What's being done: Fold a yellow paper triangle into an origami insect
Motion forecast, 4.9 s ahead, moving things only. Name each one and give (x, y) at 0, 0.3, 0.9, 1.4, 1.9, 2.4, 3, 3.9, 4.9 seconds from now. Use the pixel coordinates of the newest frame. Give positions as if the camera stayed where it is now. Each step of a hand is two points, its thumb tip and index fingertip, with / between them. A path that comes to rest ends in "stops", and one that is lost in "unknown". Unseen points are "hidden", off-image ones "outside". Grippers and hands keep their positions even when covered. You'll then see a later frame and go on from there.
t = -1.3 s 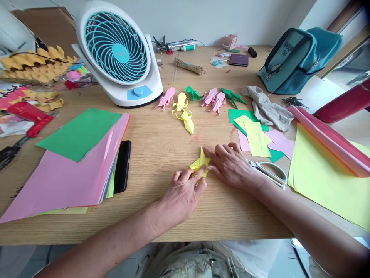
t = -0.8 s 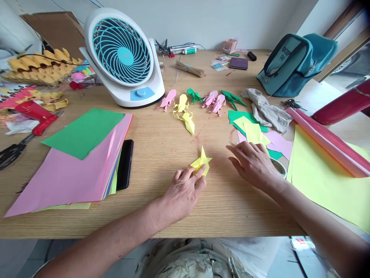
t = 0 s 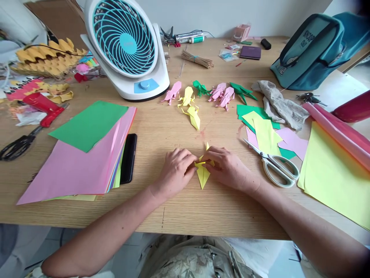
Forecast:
left hand: (194, 166)/(196, 164) (196, 163)/(195, 164) (200, 160)/(196, 158) (198, 166)/(201, 166) (194, 172)/(203, 166) (191, 174)/(202, 166) (187, 170)/(199, 162) (202, 174)/(208, 162) (206, 187)/(209, 164)
right hand: (205, 164)/(202, 166) (208, 163)/(206, 164) (213, 156)/(204, 144) (209, 158)/(200, 157) (214, 157)/(202, 153) (217, 158)/(210, 157) (216, 162)/(201, 157) (216, 159)/(206, 149) (208, 169)/(202, 154)

